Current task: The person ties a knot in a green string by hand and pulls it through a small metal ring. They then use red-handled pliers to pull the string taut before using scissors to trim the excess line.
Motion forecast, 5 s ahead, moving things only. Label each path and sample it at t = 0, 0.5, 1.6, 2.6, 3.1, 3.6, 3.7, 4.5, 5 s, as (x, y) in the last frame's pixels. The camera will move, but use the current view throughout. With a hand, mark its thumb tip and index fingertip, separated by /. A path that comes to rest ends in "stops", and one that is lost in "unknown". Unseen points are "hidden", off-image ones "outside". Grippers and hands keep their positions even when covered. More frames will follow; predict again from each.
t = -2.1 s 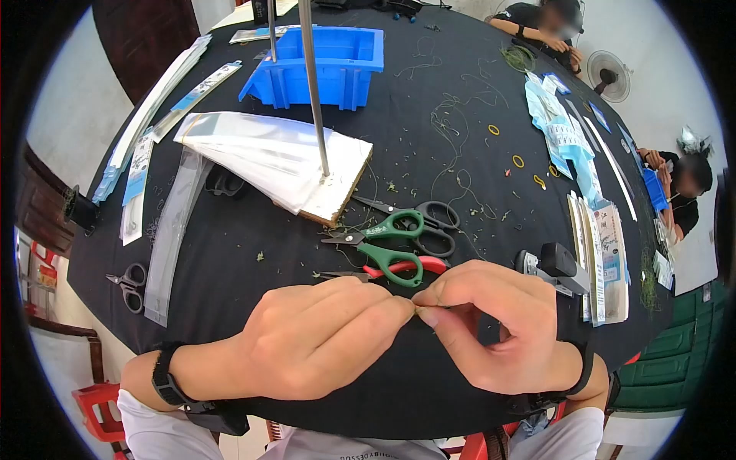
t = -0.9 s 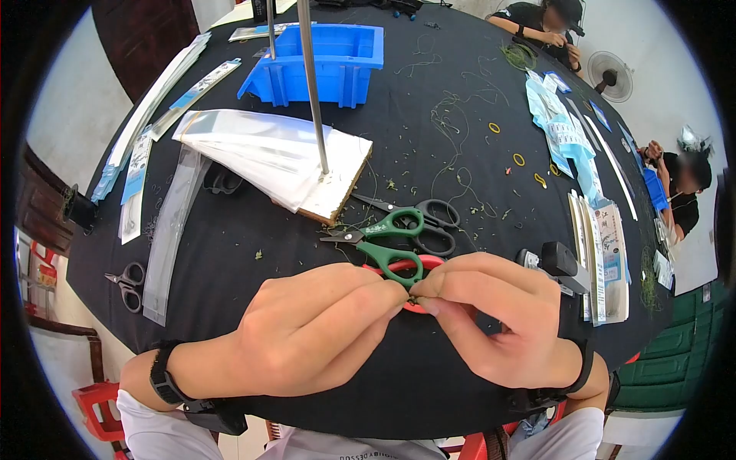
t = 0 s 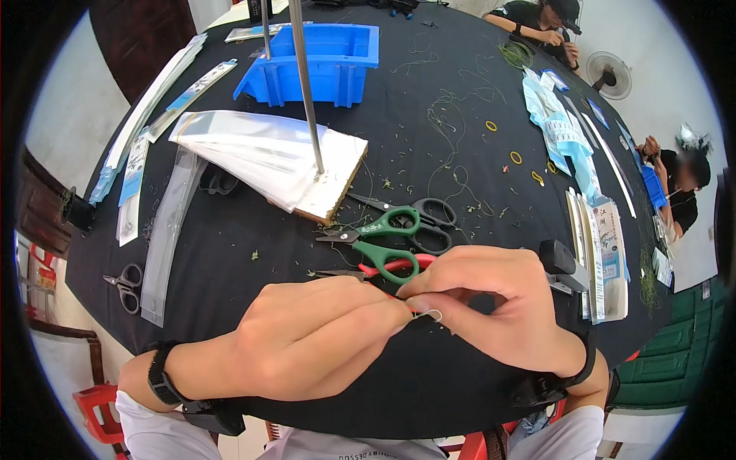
thin green string: (412, 314) (414, 313) (410, 288) (409, 308) (409, 306) (418, 312) (419, 313) (424, 315) (427, 322)
left hand: (381, 318)/(401, 312) (381, 320)/(400, 316) (365, 253)/(366, 259) (383, 312)/(387, 300) (385, 312)/(388, 298) (395, 323)/(403, 304) (393, 321)/(403, 304) (396, 327)/(402, 309) (395, 328)/(401, 316)
right hand: (422, 302)/(413, 288) (424, 301)/(405, 287) (486, 206)/(462, 221) (416, 318)/(407, 296) (424, 312)/(417, 303) (439, 323)/(424, 331) (437, 327)/(423, 335) (449, 323)/(429, 333) (450, 331)/(453, 333)

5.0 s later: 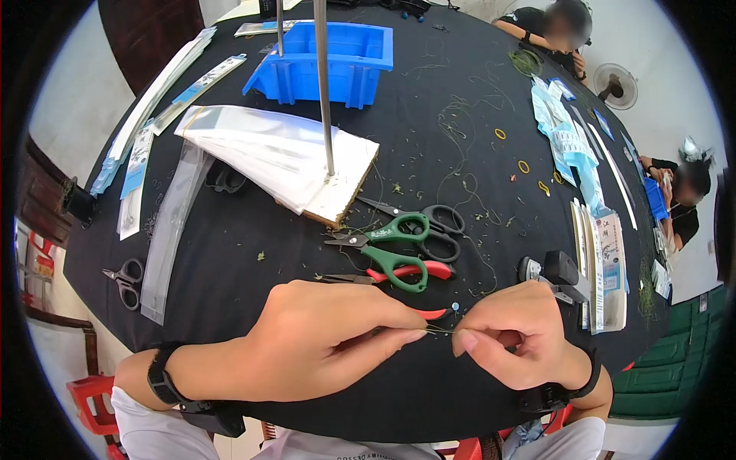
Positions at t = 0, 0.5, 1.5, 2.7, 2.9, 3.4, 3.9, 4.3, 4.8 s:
thin green string: (438, 330) (434, 327) (424, 323) (424, 320) (425, 320) (427, 318) (427, 319) (428, 320) (419, 321)
left hand: (407, 336)/(414, 324) (404, 331)/(410, 322) (404, 329)/(417, 308) (403, 324)/(412, 311) (401, 325)/(411, 312) stops
right hand: (460, 339)/(463, 342) (456, 335)/(449, 339) (432, 328)/(427, 319) (440, 322)/(431, 313) (444, 319)/(436, 311) (447, 310)/(442, 306) (454, 315)/(446, 315) (448, 316)/(447, 311) (429, 326)/(427, 315)

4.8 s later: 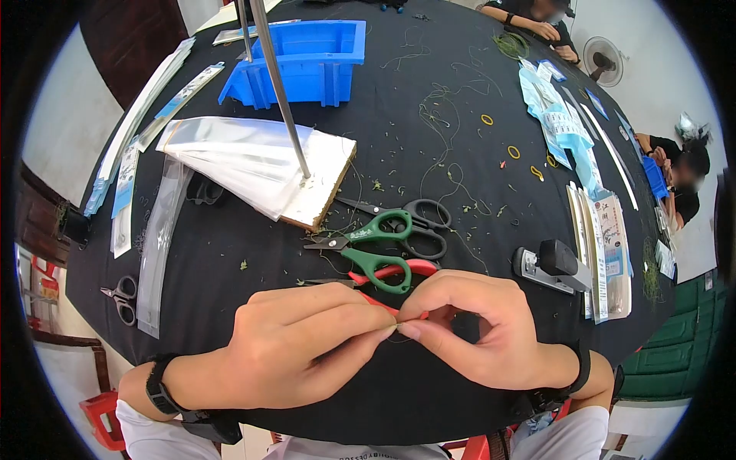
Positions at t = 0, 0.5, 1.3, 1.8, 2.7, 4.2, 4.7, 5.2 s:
thin green string: (398, 327) (398, 325) (400, 329) (400, 327) (398, 323) (376, 332) (379, 321) (388, 331)
left hand: (375, 329)/(387, 317) (373, 329)/(385, 322) (374, 335)/(388, 327) (378, 332)/(389, 317) (381, 327)/(389, 317) (368, 302)/(369, 295) (363, 306)/(364, 295) (376, 322)/(380, 313)
right hand: (410, 330)/(406, 320) (415, 325)/(407, 318) (414, 331)/(411, 325) (409, 326)/(407, 317) (410, 323)/(412, 311) (400, 334)/(390, 325) (401, 340)/(394, 324) (419, 364)/(387, 349)

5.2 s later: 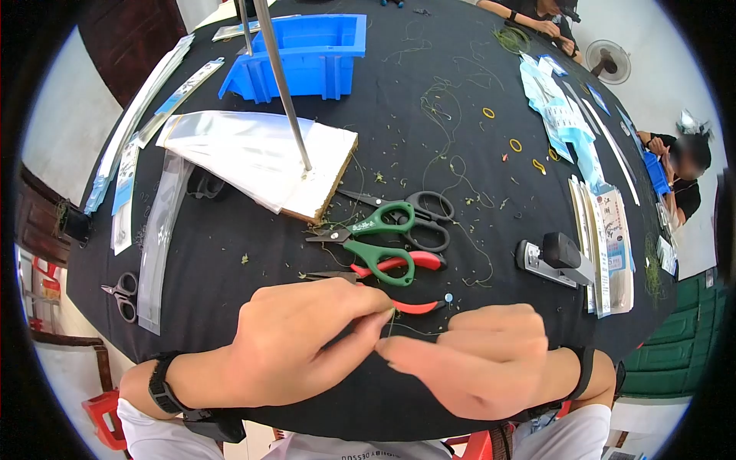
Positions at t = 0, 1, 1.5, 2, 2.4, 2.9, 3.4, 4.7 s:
thin green string: (392, 323) (405, 325) (409, 325) (408, 332) (403, 327) (401, 317) (402, 318) (397, 314)
left hand: (379, 315)/(384, 306) (385, 326)/(389, 320) (383, 329)/(391, 326) (379, 334)/(395, 333) (370, 324)/(387, 319) (378, 318)/(385, 310) (372, 322)/(378, 314) (368, 309)/(377, 298)
right hand: (423, 358)/(391, 341) (408, 319)/(396, 306) (418, 310)/(408, 302) (413, 318)/(402, 303) (410, 334)/(405, 324) (420, 320)/(415, 310) (419, 320)/(415, 305) (418, 330)/(416, 320)

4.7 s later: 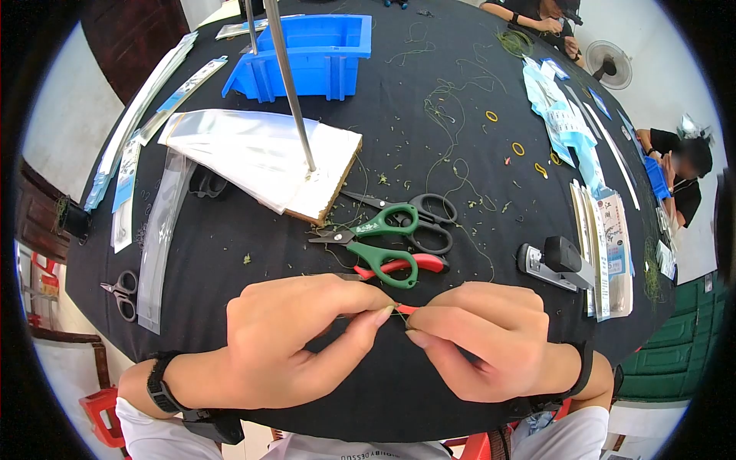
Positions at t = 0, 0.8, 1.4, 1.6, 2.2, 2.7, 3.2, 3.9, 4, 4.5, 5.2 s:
thin green string: (401, 316) (414, 322) (409, 319) (407, 320) (414, 329) (419, 330) (413, 328) (415, 333) (415, 334) (411, 340) (387, 325)
left hand: (373, 311)/(382, 300) (369, 333)/(393, 322) (367, 319)/(386, 311) (367, 321)/(387, 309) (366, 340)/(396, 331) (371, 342)/(396, 337) (374, 327)/(385, 319) (368, 340)/(394, 327) (369, 355)/(392, 334) (376, 344)/(400, 337) (375, 317)/(388, 307)
right hand: (421, 332)/(420, 322) (447, 316)/(432, 314) (437, 334)/(435, 325) (436, 334)/(433, 325) (446, 328)/(433, 324) (447, 320)/(435, 316) (438, 345)/(442, 338) (431, 350)/(434, 339) (432, 344)/(435, 331) (421, 332)/(415, 323) (394, 345)/(387, 330)

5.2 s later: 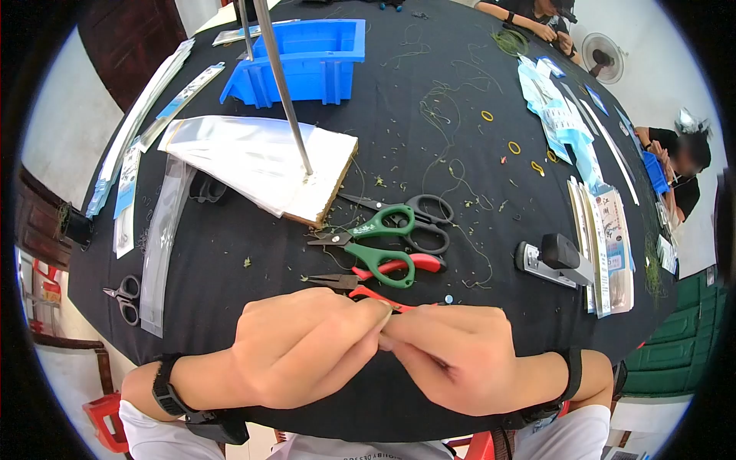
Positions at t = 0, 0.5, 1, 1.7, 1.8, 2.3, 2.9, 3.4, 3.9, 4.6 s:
thin green string: (384, 323) (412, 333) (415, 332) (405, 335) (405, 330) (401, 325) (407, 323) (405, 326) (402, 320) (392, 310)
small metal hook: hidden hidden (416, 356) (409, 347) (409, 340) (406, 324) (408, 324) (406, 328) (403, 320) (395, 309)
left hand: (371, 315)/(383, 305) (366, 345)/(392, 339) (376, 341)/(401, 338) (359, 329)/(383, 325) (360, 326)/(384, 321) (362, 321)/(380, 307) (362, 324)/(383, 313) (369, 323)/(385, 313) (376, 325)/(381, 311) (362, 317)/(364, 302)
right hand: (392, 344)/(384, 329) (437, 338)/(427, 312) (437, 316)/(421, 309) (405, 353)/(396, 341) (401, 352)/(386, 341) (405, 349)/(404, 346) (404, 349)/(412, 346) (421, 343)/(412, 340) (424, 331)/(415, 331) (393, 329)/(383, 330)

